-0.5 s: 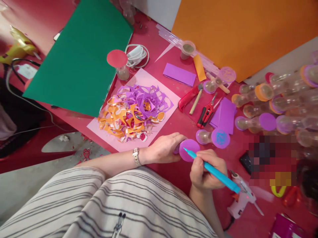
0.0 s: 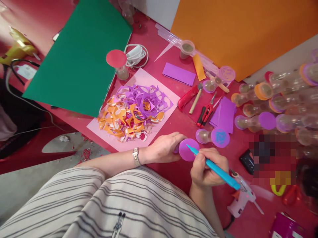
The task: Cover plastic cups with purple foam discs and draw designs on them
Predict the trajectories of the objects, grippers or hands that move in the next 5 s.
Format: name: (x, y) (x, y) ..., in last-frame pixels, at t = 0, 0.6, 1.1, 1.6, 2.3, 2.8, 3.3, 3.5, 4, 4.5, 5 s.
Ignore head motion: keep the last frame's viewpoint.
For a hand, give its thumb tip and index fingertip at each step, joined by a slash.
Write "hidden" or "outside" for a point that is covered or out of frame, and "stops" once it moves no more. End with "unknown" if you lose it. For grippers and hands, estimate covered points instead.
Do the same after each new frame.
blue marker pen: (214, 167) (216, 169) (224, 171) (219, 171) (218, 170) (216, 169) (218, 166) (222, 166) (219, 166) (221, 170) (223, 171)
left hand: (180, 156)/(185, 146) (180, 155)/(185, 145) (181, 155)/(184, 145) (177, 151)/(179, 145) stops
right hand: (198, 155)/(198, 155) (201, 155)/(201, 157) (207, 158)/(207, 158) (205, 158)/(203, 158) (202, 157)/(203, 156) (200, 156)/(200, 157) (204, 154)/(205, 154) (208, 154)/(207, 155) (205, 154)/(205, 156) (205, 157)/(205, 158) (208, 158)/(207, 159)

